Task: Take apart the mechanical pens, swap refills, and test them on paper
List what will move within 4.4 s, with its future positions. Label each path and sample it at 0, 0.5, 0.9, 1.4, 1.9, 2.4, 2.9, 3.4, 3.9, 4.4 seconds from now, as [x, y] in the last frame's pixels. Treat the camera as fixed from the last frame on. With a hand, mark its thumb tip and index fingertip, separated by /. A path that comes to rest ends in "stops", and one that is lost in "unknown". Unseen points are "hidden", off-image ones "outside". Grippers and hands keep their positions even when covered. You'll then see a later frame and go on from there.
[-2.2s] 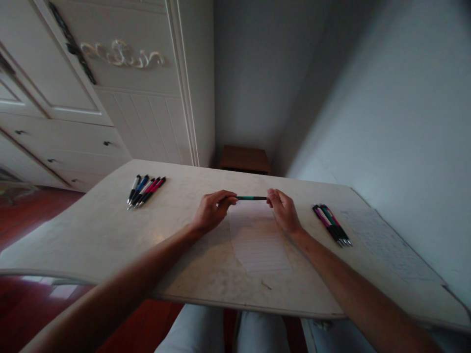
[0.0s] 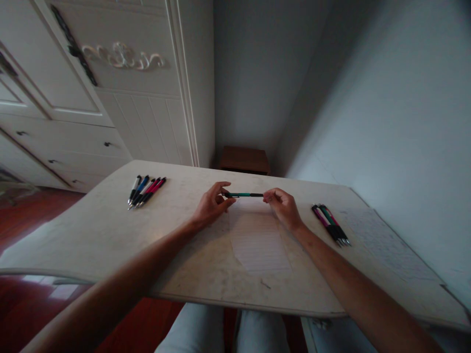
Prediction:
green pen barrel: [238, 195] [238, 196] [242, 199] [235, 196] [229, 191] stops
black pen grip section: [257, 195] [256, 196] [260, 197] [255, 196] [264, 195] [267, 195] [267, 198] [261, 200] [262, 198] [263, 195]
left hand: [237, 199]/[231, 187] [229, 188]/[227, 207] [237, 198]/[235, 194] [228, 187]/[225, 205] [229, 193]/[227, 190] [226, 195]/[226, 192] [221, 198]/[223, 197] [232, 204]/[235, 200] [232, 199]/[233, 201] [230, 197]/[231, 200]
right hand: [264, 193]/[264, 200] [260, 198]/[263, 197] [267, 191]/[267, 205] [260, 199]/[262, 196] [269, 195]/[269, 194] [273, 194]/[271, 193] [272, 197]/[271, 197] stops

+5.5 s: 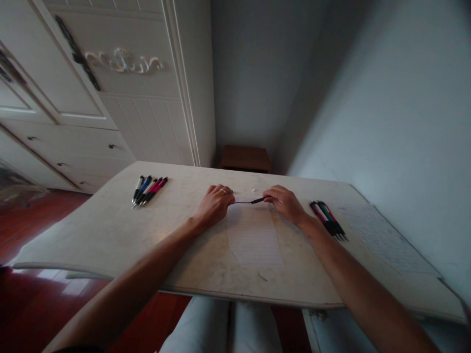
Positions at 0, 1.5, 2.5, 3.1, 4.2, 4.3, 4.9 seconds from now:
black pen grip section: [258, 200] [256, 196] [245, 207] [243, 204] [240, 203] [239, 205] [236, 208]
thin ink refill: [243, 202] [234, 202] stops
silver pen tip cone: hidden hidden hidden [251, 201] [256, 199] [259, 196] [268, 197]
left hand: [234, 200]/[234, 204] [227, 202]/[228, 203] [242, 209]/[235, 216] [238, 205]/[231, 214] [239, 206]/[232, 211] [238, 207]/[233, 209] [235, 210]/[236, 206]
right hand: [262, 197]/[261, 200] [262, 197]/[262, 198] [251, 202]/[255, 216] [254, 201]/[250, 202] [256, 198]/[256, 197] [260, 195]/[257, 195] [272, 194]/[263, 194]

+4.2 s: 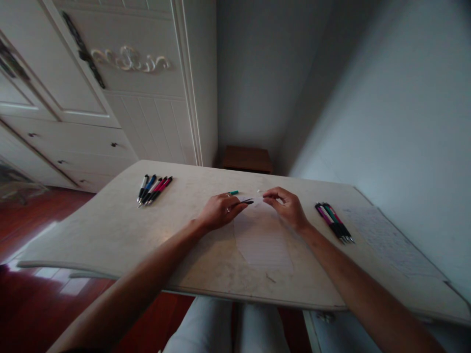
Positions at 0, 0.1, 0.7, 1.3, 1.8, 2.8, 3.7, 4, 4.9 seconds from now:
silver pen tip cone: [263, 199] [266, 196] [274, 198] [275, 200] [274, 199] [274, 199] hidden hidden hidden
left hand: [246, 206]/[239, 211] [244, 207]/[240, 209] [241, 210]/[242, 206] [242, 208]/[241, 205] [223, 187]/[224, 192] [227, 196]/[230, 193] [217, 195]/[227, 189] [224, 195]/[232, 193] [226, 197]/[229, 194]
right hand: [263, 198]/[262, 197] [267, 195]/[263, 195] [278, 195]/[268, 194] [277, 197]/[272, 194] [286, 183]/[292, 199] [265, 202]/[283, 213] [272, 196]/[276, 207] [269, 198]/[280, 209] [271, 196]/[268, 190]

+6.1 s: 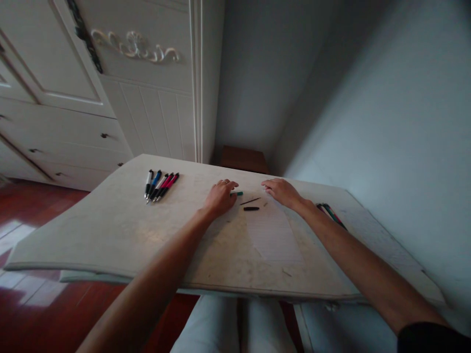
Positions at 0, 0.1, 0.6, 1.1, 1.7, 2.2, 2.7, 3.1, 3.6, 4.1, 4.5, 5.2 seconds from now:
thin ink refill: [250, 201] [250, 201] [250, 201] [250, 201] [250, 201] [250, 201] [250, 201] [250, 201] [250, 201] [245, 199] [257, 192] [256, 192]
small white plastic pen insert: hidden hidden hidden hidden [261, 194] [252, 188] [249, 189] hidden hidden hidden hidden hidden
left hand: [233, 194]/[238, 187] [233, 193]/[238, 186] [234, 190]/[239, 186] [234, 191]/[241, 189] [237, 191]/[243, 190] [250, 195]/[250, 189] [252, 191]/[248, 194] [250, 194]/[247, 195] [244, 193]/[242, 194] [240, 186]/[240, 189] [235, 186]/[237, 191] [243, 194]/[242, 195]
right hand: [266, 189]/[260, 186] [266, 188]/[259, 185] [262, 193]/[258, 193] [261, 196]/[262, 198] [258, 198]/[260, 199] [253, 189]/[253, 191] [250, 190]/[248, 191] [250, 191]/[249, 194] [249, 199]/[245, 195] [248, 198]/[246, 198] [259, 195]/[253, 191] [260, 191]/[251, 191]

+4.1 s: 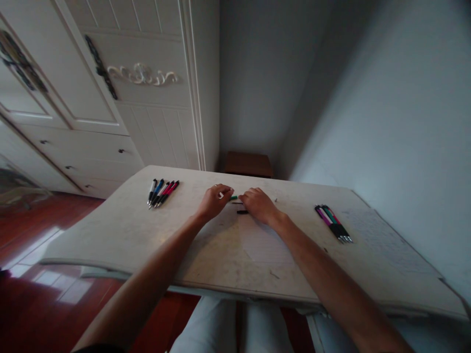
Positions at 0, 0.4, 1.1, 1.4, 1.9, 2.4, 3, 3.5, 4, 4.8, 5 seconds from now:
green pen barrel: [231, 198] [230, 198] [228, 199] [229, 199] [231, 199] [232, 200] [229, 199] [224, 180] [231, 196] [233, 200] [235, 201]
thin ink refill: [238, 203] [251, 196] [248, 196] [245, 195] [244, 198] [244, 200] [255, 193] [257, 188] [251, 193] [246, 200] [247, 199]
left hand: [233, 191]/[234, 194] [228, 190]/[230, 195] [236, 198]/[236, 199] [236, 201]/[235, 202] [238, 202]/[237, 202] [238, 202]/[237, 202] [233, 201]/[232, 194] [226, 182]/[225, 184] [234, 198]/[234, 197] [237, 202]/[237, 200] [238, 204]/[238, 202]
right hand: [242, 202]/[241, 202] [253, 198]/[247, 195] [252, 195]/[245, 195] [250, 196]/[244, 195] [250, 197]/[244, 197] [249, 201]/[244, 202] [255, 193]/[251, 191] [261, 188]/[258, 189] [258, 191]/[254, 193] [246, 200]/[242, 197] [247, 200]/[239, 193]

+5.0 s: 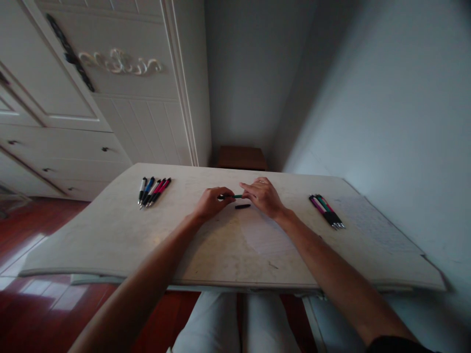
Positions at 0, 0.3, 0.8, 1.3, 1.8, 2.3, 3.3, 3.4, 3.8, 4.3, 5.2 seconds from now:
thin ink refill: [243, 193] [244, 192] [247, 189] [244, 182] [245, 187] [243, 190] stops
small metal pen spring: [255, 200] [255, 200] [255, 200] [257, 199] [258, 188] [256, 189] [254, 190] [254, 190] [255, 189] [252, 191] hidden
right hand: [242, 194]/[234, 187] [242, 196]/[233, 191] [261, 174]/[257, 168] [257, 196]/[255, 195] [259, 189]/[258, 192] [258, 188]/[256, 190] [255, 189]/[252, 192] [255, 189]/[253, 192] [258, 188]/[255, 191] [254, 190]/[251, 193] [251, 188]/[249, 186]

